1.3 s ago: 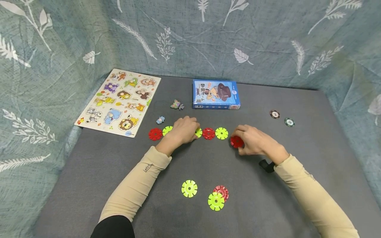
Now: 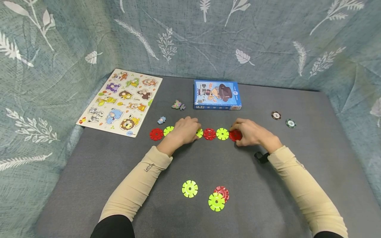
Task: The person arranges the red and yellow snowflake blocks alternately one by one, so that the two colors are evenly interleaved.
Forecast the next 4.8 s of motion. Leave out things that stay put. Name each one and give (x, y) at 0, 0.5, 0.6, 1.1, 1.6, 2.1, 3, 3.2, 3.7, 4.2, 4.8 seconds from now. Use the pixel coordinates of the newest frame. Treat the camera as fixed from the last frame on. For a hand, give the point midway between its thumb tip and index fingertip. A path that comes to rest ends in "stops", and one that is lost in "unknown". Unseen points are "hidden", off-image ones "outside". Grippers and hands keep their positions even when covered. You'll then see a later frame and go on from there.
yellow snowflake block: (217, 202) (217, 202) (217, 202) (217, 202) (217, 202) (217, 202) (214, 205) (214, 205) (224, 178) (248, 147) (250, 138)
right hand: (224, 136) (224, 136) (224, 136) (223, 138) (218, 162) (210, 187) (206, 205) (206, 205) (214, 180) (235, 147) (239, 140)

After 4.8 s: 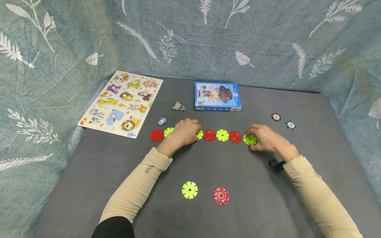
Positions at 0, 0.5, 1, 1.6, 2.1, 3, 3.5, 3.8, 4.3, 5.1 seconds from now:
red snowflake block: (221, 196) (221, 196) (221, 196) (221, 196) (221, 196) (220, 196) (219, 197) (222, 194) (243, 175) (263, 144)
left hand: (192, 135) (192, 135) (192, 135) (191, 135) (192, 135) (202, 135) (204, 137) stops
right hand: (239, 141) (237, 139) (236, 139) (232, 139) (215, 168) (210, 196) (211, 195) (214, 193) (232, 174) (251, 144)

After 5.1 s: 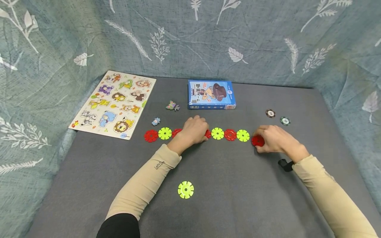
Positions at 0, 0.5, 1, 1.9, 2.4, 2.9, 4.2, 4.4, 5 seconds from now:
yellow snowflake block: (186, 190) (186, 190) (186, 190) (186, 190) (186, 190) (186, 190) (196, 182) (209, 170) (257, 144)
right hand: (246, 142) (246, 137) (244, 137) (242, 136) (223, 149) (184, 183) (190, 182) (200, 170) (244, 145)

